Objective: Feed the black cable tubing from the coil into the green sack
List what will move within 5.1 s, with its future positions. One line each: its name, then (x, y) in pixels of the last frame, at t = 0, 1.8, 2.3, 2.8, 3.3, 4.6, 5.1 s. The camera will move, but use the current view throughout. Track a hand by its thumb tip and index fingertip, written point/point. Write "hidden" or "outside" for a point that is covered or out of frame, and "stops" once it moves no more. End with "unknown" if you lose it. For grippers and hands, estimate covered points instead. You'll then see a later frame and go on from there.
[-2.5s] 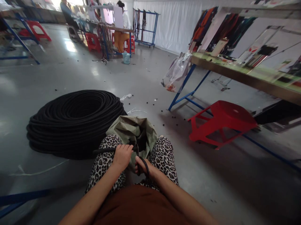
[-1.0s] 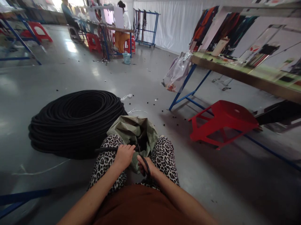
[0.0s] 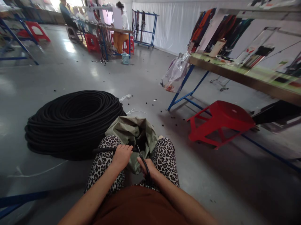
right hand: (137, 157)/(140, 168) (136, 159)/(139, 164) (137, 157)/(140, 160) (139, 155)/(137, 161) (136, 157)/(137, 163) stops

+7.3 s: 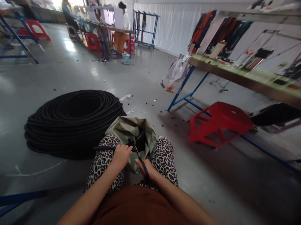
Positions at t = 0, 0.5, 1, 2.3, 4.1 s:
black cable tubing: (110, 148) (109, 148) (114, 150) (123, 130) (115, 127)
black-handled scissors: (140, 159) (142, 158) (144, 156) (156, 165) hidden
left hand: (131, 151)/(132, 148) (131, 151)/(133, 147) (135, 160)/(136, 159) (105, 94)/(105, 89) (82, 87)/(84, 86)
right hand: (134, 159)/(138, 168) (135, 155)/(138, 163) (137, 154)/(137, 161) (145, 169)/(148, 168) unknown

